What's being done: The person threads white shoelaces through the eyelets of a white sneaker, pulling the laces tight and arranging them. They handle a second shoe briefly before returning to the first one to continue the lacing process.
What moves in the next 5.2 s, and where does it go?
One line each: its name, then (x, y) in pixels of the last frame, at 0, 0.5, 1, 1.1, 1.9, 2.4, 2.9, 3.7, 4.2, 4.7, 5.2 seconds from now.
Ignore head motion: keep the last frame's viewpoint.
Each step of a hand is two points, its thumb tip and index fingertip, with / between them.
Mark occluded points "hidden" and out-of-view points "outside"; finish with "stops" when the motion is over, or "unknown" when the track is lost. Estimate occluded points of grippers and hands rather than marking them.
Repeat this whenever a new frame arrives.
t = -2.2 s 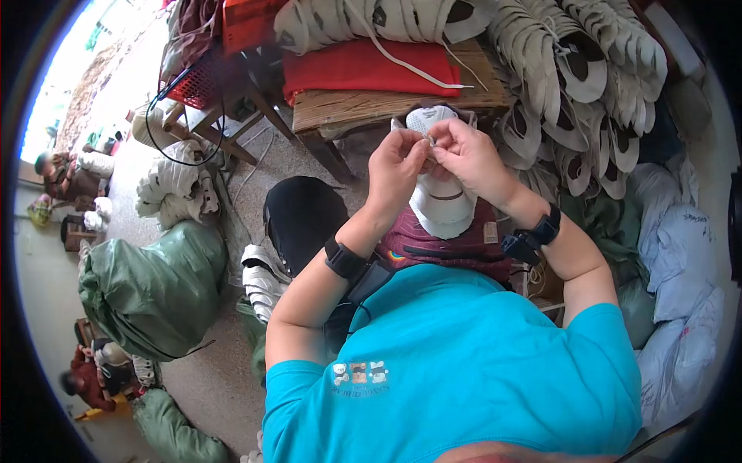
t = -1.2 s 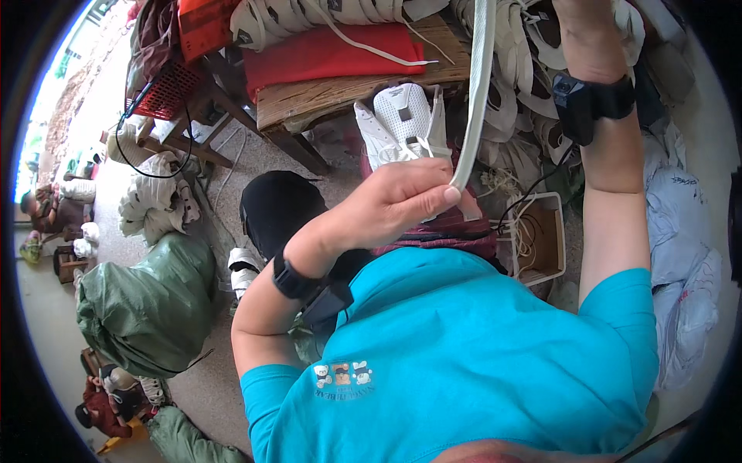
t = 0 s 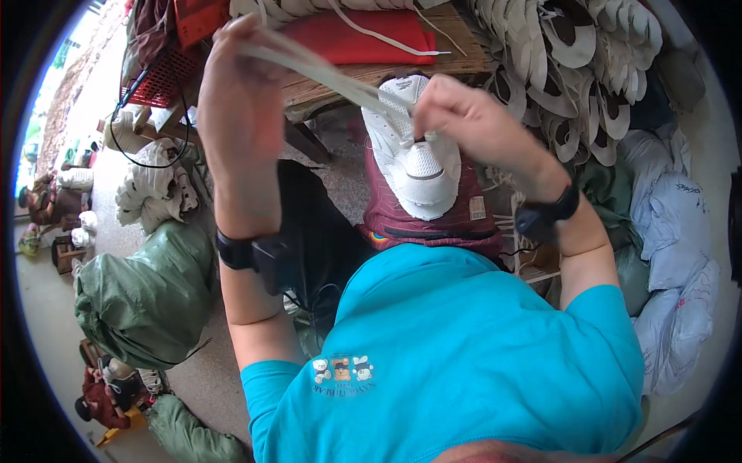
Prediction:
white shoelace: (371, 96) (419, 134) (416, 133) (417, 132) (418, 135) (414, 138) (418, 135) (422, 110) (366, 88) (413, 123) (415, 124)
left hand: (221, 41)/(256, 23) (200, 159)/(204, 149) (199, 168)/(200, 156) (241, 137)/(248, 127) (389, 143)/(392, 162) (388, 137)/(378, 122) (397, 141)/(389, 131) (431, 117)/(432, 124) (235, 1)/(289, 10) (176, 153)/(179, 154) (154, 172)/(156, 172)
right hand: (427, 116)/(428, 125) (560, 82)/(564, 87) (572, 131)/(566, 129) (533, 117)/(525, 118) (450, 132)/(455, 134) (445, 124)/(440, 116) (450, 131)/(450, 118) (420, 79)/(423, 86) (372, 97)/(359, 100) (553, 26)/(540, 22) (607, 69)/(600, 63)

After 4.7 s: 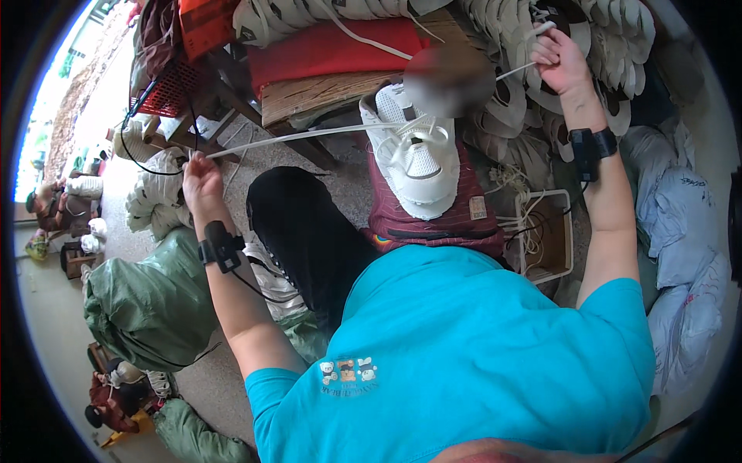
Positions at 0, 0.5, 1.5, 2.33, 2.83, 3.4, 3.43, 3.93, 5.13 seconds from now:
white shoelace: (408, 127) (410, 129) (400, 132) (408, 134) (400, 136) (413, 134) (413, 134) (418, 134) (429, 138)
left hand: (180, 166)/(183, 168) (159, 186)/(161, 185) (241, 141)/(249, 134) (187, 174)/(190, 165) (354, 131)/(362, 133) (376, 141)/(379, 147) (376, 141)/(379, 147) (379, 136)/(375, 124) (420, 113)/(417, 106)
right hand: (540, 22)/(527, 19) (599, 61)/(591, 56) (437, 130)/(427, 122) (443, 138)/(442, 122) (428, 131)/(412, 113) (465, 126)/(463, 137) (467, 125)/(464, 136) (455, 123)/(448, 120) (443, 121)/(451, 121)

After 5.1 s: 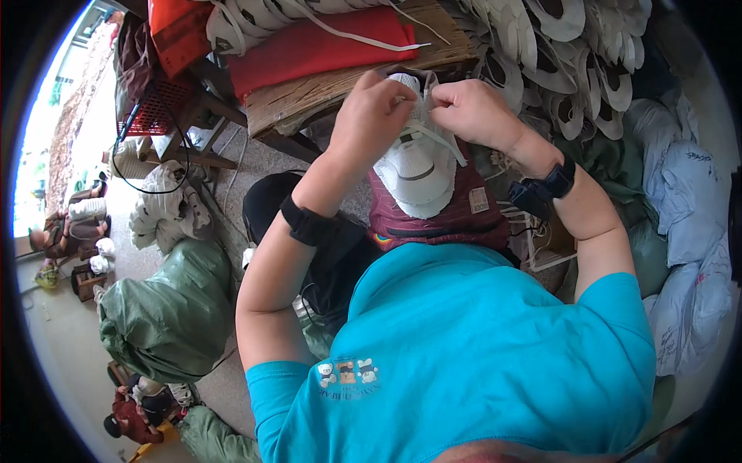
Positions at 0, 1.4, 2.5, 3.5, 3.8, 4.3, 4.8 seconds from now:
white shoelace: (423, 131) (407, 129) (414, 129) (408, 129) (410, 131) (378, 138) (398, 129)
left hand: (411, 106)/(408, 98) (379, 114)/(376, 109) (388, 122)/(382, 111) (388, 118)/(383, 113) (387, 121)/(381, 118) (321, 106)/(335, 98) (371, 126)/(371, 98)
right hand: (437, 112)/(445, 111) (404, 96)/(403, 89) (414, 105)/(412, 102) (412, 104)/(407, 94) (405, 107)/(405, 100) (359, 114)/(349, 114) (372, 67)/(364, 66)

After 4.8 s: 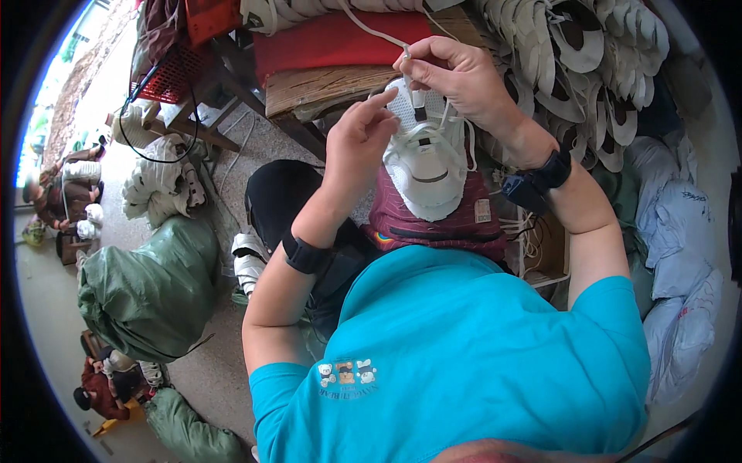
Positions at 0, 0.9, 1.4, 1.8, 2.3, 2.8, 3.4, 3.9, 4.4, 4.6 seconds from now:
left hand: (392, 124)/(396, 97) (406, 122)/(404, 119) (409, 122)/(407, 118) (407, 117)/(406, 109) (415, 115)/(407, 107) (393, 150)/(386, 142) (374, 146)/(362, 145) (376, 122)/(371, 115) (403, 111)/(396, 101) (387, 113)/(380, 105)
right hand: (408, 67)/(400, 64) (416, 66)/(408, 63) (444, 122)/(445, 113) (441, 117)/(441, 107) (435, 118)/(435, 107) (455, 81)/(450, 83) (502, 70)/(505, 67) (591, 71)/(595, 71) (425, 139)/(433, 124) (442, 138)/(447, 129)

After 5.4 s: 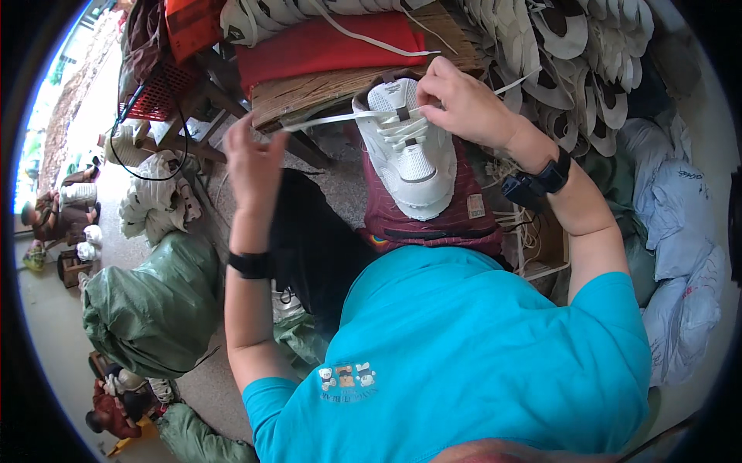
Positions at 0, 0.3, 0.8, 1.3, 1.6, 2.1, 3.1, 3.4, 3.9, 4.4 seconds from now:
left hand: (274, 128)/(262, 117) (390, 126)/(386, 118) (372, 125)/(361, 114) (351, 137)/(349, 131) (277, 140)/(278, 136) (199, 169)/(200, 160) (362, 129)/(363, 137) (366, 128)/(360, 134) (370, 122)/(366, 111) (378, 103)/(372, 107)
right hand: (428, 104)/(427, 95) (419, 110)/(417, 97) (425, 101)/(436, 119) (453, 105)/(457, 119) (491, 110)/(491, 111) (573, 84)/(568, 76) (434, 107)/(436, 100) (440, 112)/(433, 97) (437, 106)/(438, 96) (413, 86)/(419, 95)

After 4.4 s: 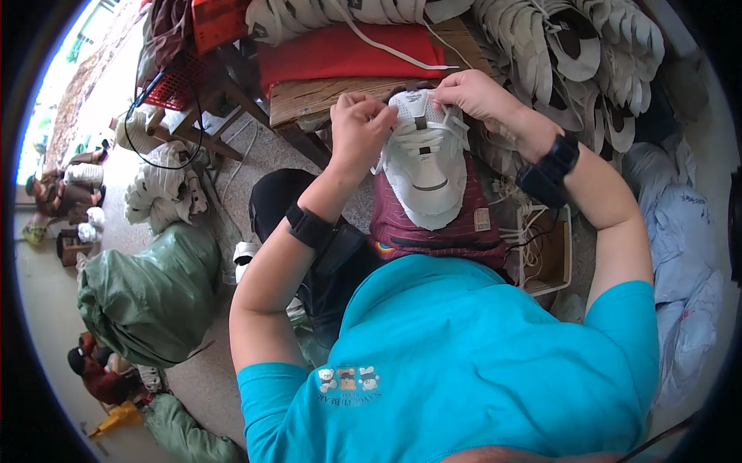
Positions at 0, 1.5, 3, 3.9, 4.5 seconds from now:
left hand: (395, 112)/(389, 116) (277, 109)/(293, 106) (383, 124)/(374, 130) (387, 121)/(381, 122) (384, 106)/(385, 101)
right hand: (430, 99)/(435, 108) (500, 53)/(496, 38) (457, 112)/(448, 105) (437, 100)/(441, 107) (441, 96)/(428, 106)

